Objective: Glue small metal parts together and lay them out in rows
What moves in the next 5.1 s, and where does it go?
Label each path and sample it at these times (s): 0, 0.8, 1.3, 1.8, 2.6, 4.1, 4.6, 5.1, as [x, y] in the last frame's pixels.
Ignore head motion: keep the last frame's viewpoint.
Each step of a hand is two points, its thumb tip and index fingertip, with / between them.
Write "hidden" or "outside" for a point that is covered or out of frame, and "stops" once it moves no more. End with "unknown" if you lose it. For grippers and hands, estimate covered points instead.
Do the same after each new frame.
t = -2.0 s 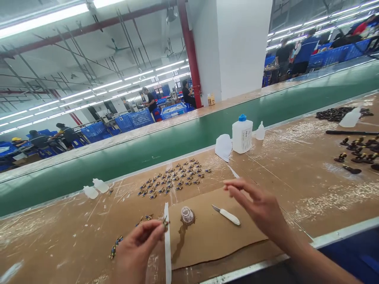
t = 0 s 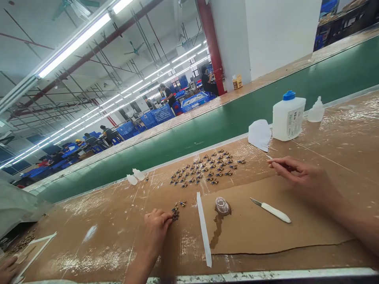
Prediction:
thin white applicator stick: [275, 162] [276, 160] [274, 161] [273, 161] [274, 161] [274, 161] [279, 160] [283, 159]
left hand: [169, 217]/[174, 219] [187, 231]/[188, 239] [189, 232]/[190, 238] [191, 242]/[194, 240] [190, 241]/[193, 239] [183, 228]/[185, 226] [181, 201]/[186, 203] [183, 200]/[185, 201]

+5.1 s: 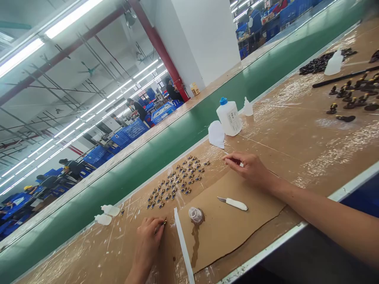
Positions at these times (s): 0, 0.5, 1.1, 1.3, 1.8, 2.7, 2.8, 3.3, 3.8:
thin white applicator stick: [230, 156] [232, 156] hidden hidden hidden [236, 159] [235, 160] stops
small dark and gold metal part: [165, 222] [162, 218] [183, 209] [187, 209] [194, 208] [170, 240] [168, 253] [172, 259] [173, 255]
left hand: [162, 223]/[165, 224] [161, 221]/[159, 219] [179, 215]/[176, 210] [183, 212]/[181, 209] [190, 212]/[188, 210] [167, 243]/[160, 244] [166, 255]/[160, 257] [168, 261]/[163, 264] [170, 257]/[165, 262]

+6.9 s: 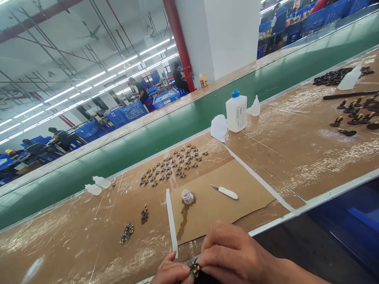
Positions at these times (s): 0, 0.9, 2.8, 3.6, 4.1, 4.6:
small dark and gold metal part: [195, 269] [152, 165] hidden hidden hidden hidden
right hand: [206, 265]/[199, 266] [228, 157]/[223, 158] stops

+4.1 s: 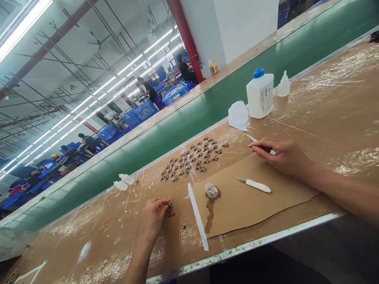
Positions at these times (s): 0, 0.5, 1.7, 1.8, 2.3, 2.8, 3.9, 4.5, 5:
thin white applicator stick: [261, 144] [260, 144] [266, 140] [265, 139] [267, 139] [268, 139] [265, 146] stops
small dark and gold metal part: [169, 202] [170, 198] [195, 192] [201, 191] [210, 183] [211, 182] [181, 228] [185, 224] [185, 225]
left hand: [166, 204]/[169, 203] [167, 201]/[170, 199] [192, 196]/[187, 191] [198, 193]/[193, 191] [208, 183]/[204, 186] [209, 183]/[206, 186] [179, 230]/[173, 230] [186, 225]/[179, 227] [184, 225]/[178, 228]

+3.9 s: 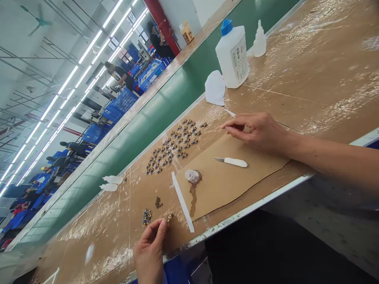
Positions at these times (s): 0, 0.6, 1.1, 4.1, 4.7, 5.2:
small dark and gold metal part: [168, 219] [170, 215] [171, 215] hidden [144, 165] hidden
left hand: [166, 221]/[163, 220] [171, 215]/[167, 217] [170, 215]/[167, 217] unknown
right hand: [228, 129]/[223, 129] [228, 130]/[224, 131] [228, 129]/[224, 131] [245, 146]/[230, 142] [244, 142]/[233, 137] [244, 142]/[234, 138]

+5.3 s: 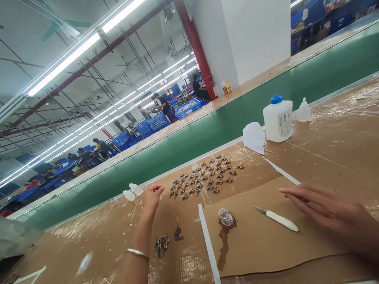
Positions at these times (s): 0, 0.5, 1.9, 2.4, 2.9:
left hand: [163, 185]/[161, 186] [175, 231]/[178, 233] [185, 258]/[188, 259] [190, 272]/[193, 254] [187, 272]/[189, 253]

